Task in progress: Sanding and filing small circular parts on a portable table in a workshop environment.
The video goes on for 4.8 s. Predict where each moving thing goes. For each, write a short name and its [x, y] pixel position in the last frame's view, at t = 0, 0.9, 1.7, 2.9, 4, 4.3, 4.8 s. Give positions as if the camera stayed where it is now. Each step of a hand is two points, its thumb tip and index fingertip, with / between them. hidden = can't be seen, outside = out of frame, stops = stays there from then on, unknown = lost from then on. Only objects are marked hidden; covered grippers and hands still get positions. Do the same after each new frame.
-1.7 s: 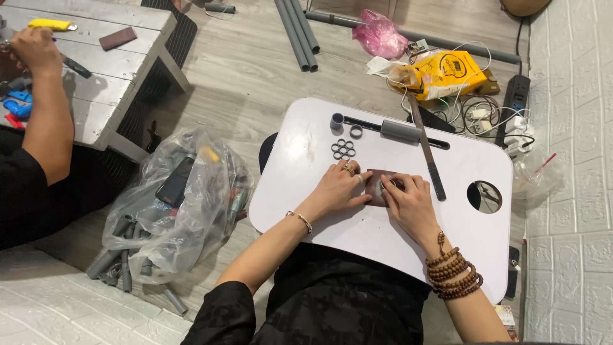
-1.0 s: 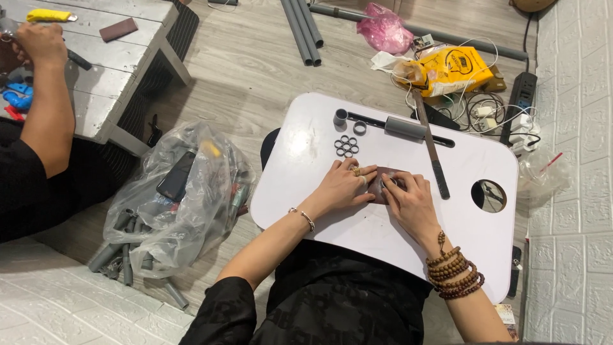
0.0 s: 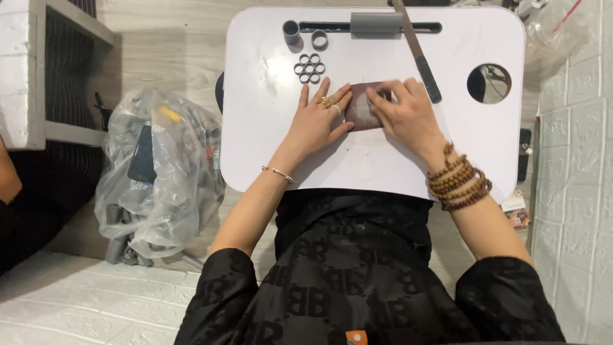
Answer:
short gray pipe ring: [384, 95] [373, 103] [377, 99] [383, 97] [379, 91] [368, 100] [373, 105]
left hand: [353, 126]/[351, 93] [352, 125]/[345, 78] [352, 126]/[342, 75] [350, 130]/[342, 77] [351, 128]/[346, 78] stops
right hand: [372, 104]/[367, 90] [359, 112]/[355, 102] [363, 111]/[358, 100] [369, 108]/[366, 93] [361, 101]/[363, 93] [360, 114]/[354, 98] [359, 116]/[355, 103]

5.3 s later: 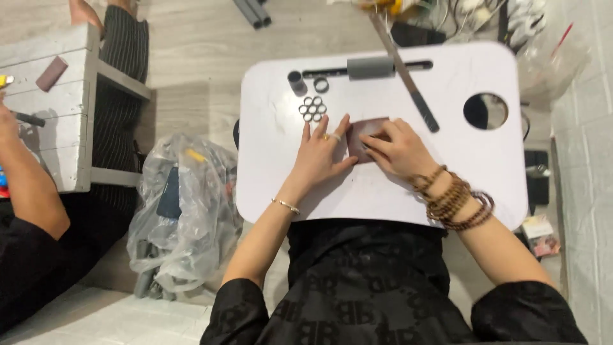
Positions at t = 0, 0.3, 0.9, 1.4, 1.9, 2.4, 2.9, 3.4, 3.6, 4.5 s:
short gray pipe ring: [379, 140] [385, 133] [375, 143] [371, 138] [371, 138] [370, 139] [369, 139] [368, 139] [369, 139] [367, 144]
flower-shaped cluster of small rings: [312, 108] [312, 108] [312, 108] [312, 108] [312, 108] [312, 108] [312, 108] [312, 108] [312, 108] [323, 116]
left hand: [358, 162]/[346, 116] [357, 162]/[345, 116] [359, 162]/[350, 120] [358, 160]/[351, 117] [357, 159]/[352, 117] [357, 159]/[352, 117] [357, 158]/[353, 117] [358, 157]/[354, 118] [358, 157]/[354, 119] [337, 138]/[329, 120]
right hand: [367, 150]/[362, 137] [372, 145]/[367, 133] [370, 142]/[365, 124] [367, 146]/[365, 129] [366, 145]/[367, 128] [366, 145]/[366, 129] [363, 147]/[364, 131] [363, 144]/[363, 129] [365, 141]/[367, 129] [438, 118]/[446, 106]

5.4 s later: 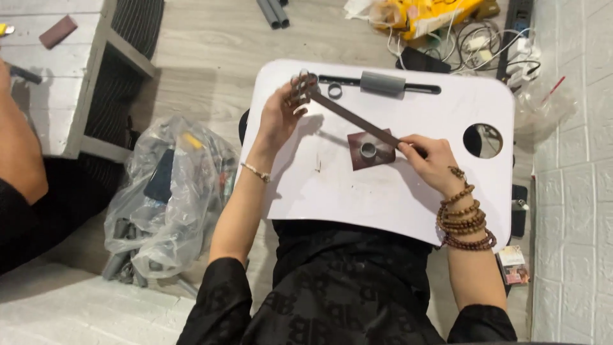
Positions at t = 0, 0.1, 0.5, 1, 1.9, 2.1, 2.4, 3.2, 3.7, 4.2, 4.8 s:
flower-shaped cluster of small rings: [302, 88] [303, 94] [309, 83] [311, 89] [312, 92] [313, 93] [317, 95] [324, 101] stops
long metal file with black handle: [367, 126] [367, 122] [366, 118] [366, 120] [367, 121] [373, 115] [380, 106] [369, 111] [350, 114] [358, 111] [347, 115]
left hand: [288, 85]/[304, 75] [294, 88]/[309, 79] [313, 96]/[314, 78] [316, 103]/[312, 79] [318, 102]/[318, 84] [321, 102]/[318, 85] [322, 103]/[321, 89] [333, 105]/[323, 109] stops
right hand: [403, 146]/[397, 144] [403, 143]/[398, 141] [405, 142]/[401, 136] [404, 142]/[403, 136] [404, 140]/[405, 136] [409, 136]/[409, 132] [411, 133]/[410, 126] [396, 139]/[390, 117] [389, 143]/[381, 122] [393, 143]/[384, 120] [387, 147]/[377, 127]

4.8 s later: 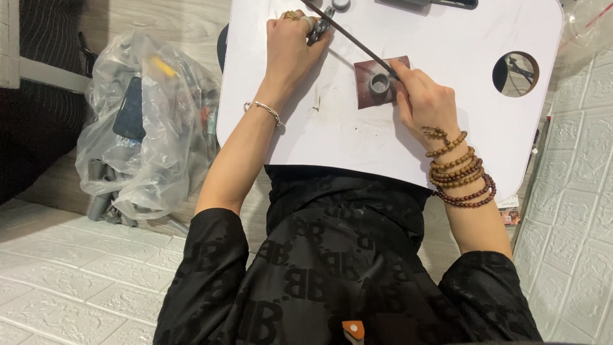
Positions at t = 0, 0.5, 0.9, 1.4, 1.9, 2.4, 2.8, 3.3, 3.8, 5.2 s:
flower-shaped cluster of small rings: [321, 25] [320, 24] [320, 24] [320, 25] [327, 19] [330, 18] [326, 19] [326, 18] [329, 13] [328, 13]
long metal file with black handle: [356, 42] [357, 41] [355, 40] [354, 41] [371, 36] [392, 31] [371, 40] [364, 40] [393, 35] [372, 35]
left hand: [330, 30]/[320, 37] [330, 29]/[320, 32] [330, 29]/[320, 33] [330, 30]/[322, 31] [329, 29]/[321, 27] [327, 30]/[322, 30] [335, 28]/[321, 36] [332, 26]/[318, 32] [326, 26]/[317, 30] [321, 22]/[319, 21]
right hand: [401, 87]/[393, 60] [398, 86]/[391, 59] [400, 84]/[393, 57] [396, 85]/[390, 60] [408, 83]/[403, 52] [415, 79]/[417, 47] [404, 82]/[399, 52] [401, 87]/[396, 56] [414, 78]/[413, 48] [407, 85]/[402, 53]

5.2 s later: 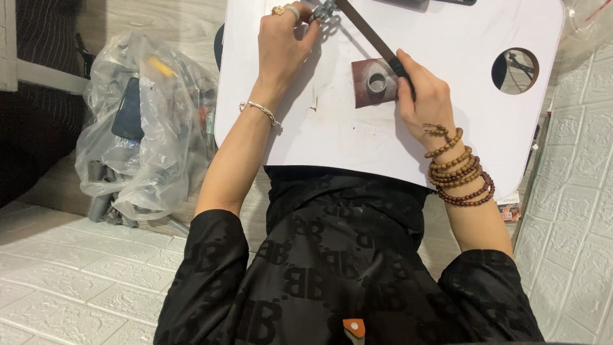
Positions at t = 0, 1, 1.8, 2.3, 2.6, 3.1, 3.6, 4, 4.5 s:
flower-shaped cluster of small rings: [324, 11] [324, 12] [322, 12] [320, 13] [321, 13] [318, 19] [314, 16] [311, 20] [307, 17]
long metal file with black handle: [368, 33] [357, 36] [379, 29] [356, 36] [363, 33] [358, 35] [347, 35] [345, 27] [340, 30]
right hand: [404, 82]/[399, 50] [398, 85]/[391, 51] [404, 81]/[404, 46] [396, 83]/[387, 54] [390, 79]/[387, 50] [390, 79]/[388, 51] [388, 81]/[381, 53] [388, 82]/[385, 52] [382, 82]/[379, 57]

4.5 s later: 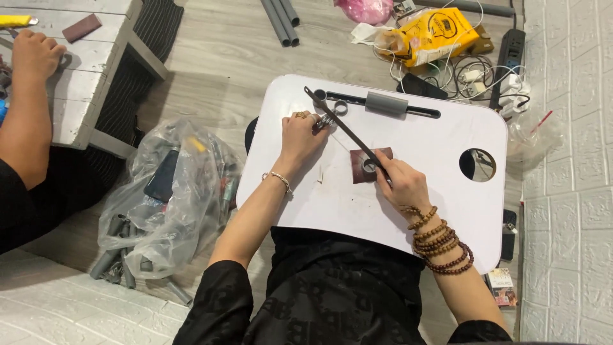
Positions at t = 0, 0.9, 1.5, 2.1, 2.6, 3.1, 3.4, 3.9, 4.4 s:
flower-shaped cluster of small rings: [324, 121] [329, 118] [333, 115] stops
long metal file with black handle: [347, 130] [356, 128] [378, 112] [349, 126] stops
right hand: [377, 167]/[375, 150] [377, 169]/[377, 153] [395, 165]/[390, 150] [381, 168]/[373, 162] [380, 168]/[379, 147] stops

